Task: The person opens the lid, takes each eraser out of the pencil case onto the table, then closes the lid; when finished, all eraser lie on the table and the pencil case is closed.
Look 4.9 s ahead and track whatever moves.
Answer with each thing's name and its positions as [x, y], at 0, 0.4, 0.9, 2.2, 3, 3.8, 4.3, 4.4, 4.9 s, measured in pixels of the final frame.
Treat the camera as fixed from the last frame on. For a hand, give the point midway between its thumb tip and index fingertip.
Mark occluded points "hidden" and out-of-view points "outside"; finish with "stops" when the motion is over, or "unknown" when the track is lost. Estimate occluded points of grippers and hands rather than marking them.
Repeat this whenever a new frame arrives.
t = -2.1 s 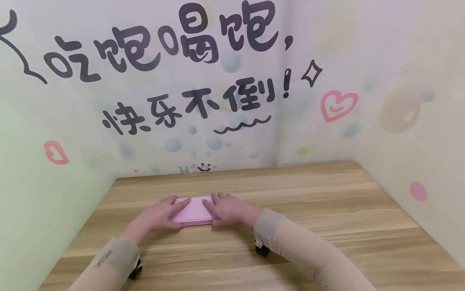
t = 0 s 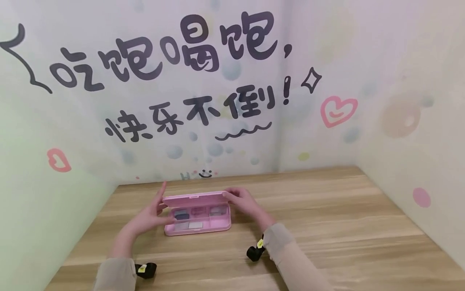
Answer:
left hand: [171, 199] [171, 202] [170, 206] [174, 214] stops
right hand: [222, 193] [226, 189] [226, 190] [227, 192] [223, 192] [219, 205] [218, 210] stops

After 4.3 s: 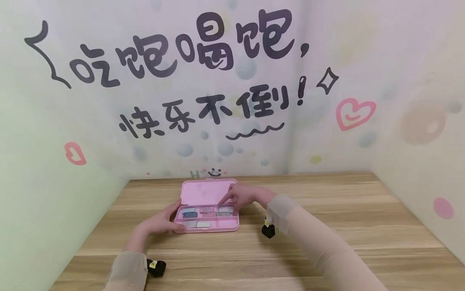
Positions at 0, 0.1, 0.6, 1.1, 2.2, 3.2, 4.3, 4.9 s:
white eraser: [225, 209] [225, 209] [225, 209] [224, 210] [221, 203] [247, 198] [259, 194] [258, 198]
right hand: [226, 209] [226, 210] [224, 211] [224, 211] [220, 202] [245, 199] [256, 195] [255, 199]

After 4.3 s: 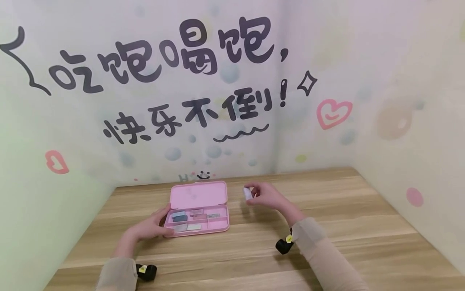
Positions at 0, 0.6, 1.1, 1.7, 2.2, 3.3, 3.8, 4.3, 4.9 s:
white eraser: [248, 194] [247, 198] [247, 201] [247, 203] [247, 203] stops
right hand: [245, 195] [244, 199] [243, 203] [243, 204] [243, 204] [215, 211] stops

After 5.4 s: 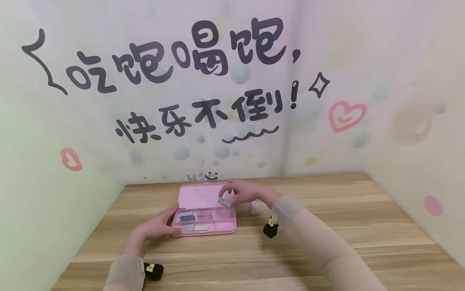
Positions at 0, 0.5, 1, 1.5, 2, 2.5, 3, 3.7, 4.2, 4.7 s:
gray-green patterned eraser: [225, 202] [232, 202] [246, 198] [261, 198] [268, 202] [267, 206] stops
right hand: [225, 202] [233, 203] [246, 199] [261, 200] [268, 203] [267, 206] [266, 207] [266, 204] [247, 201] [220, 206]

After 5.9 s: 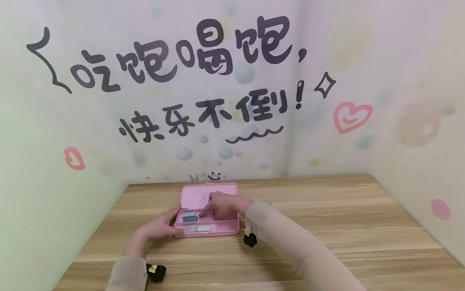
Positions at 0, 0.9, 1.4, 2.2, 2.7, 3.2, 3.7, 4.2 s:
pink eraser: [207, 217] [207, 217] [209, 210] [228, 200] [254, 199] [271, 197] [281, 199] [281, 204]
right hand: [208, 215] [208, 215] [209, 206] [228, 201] [253, 200] [271, 198] [281, 200] [282, 205]

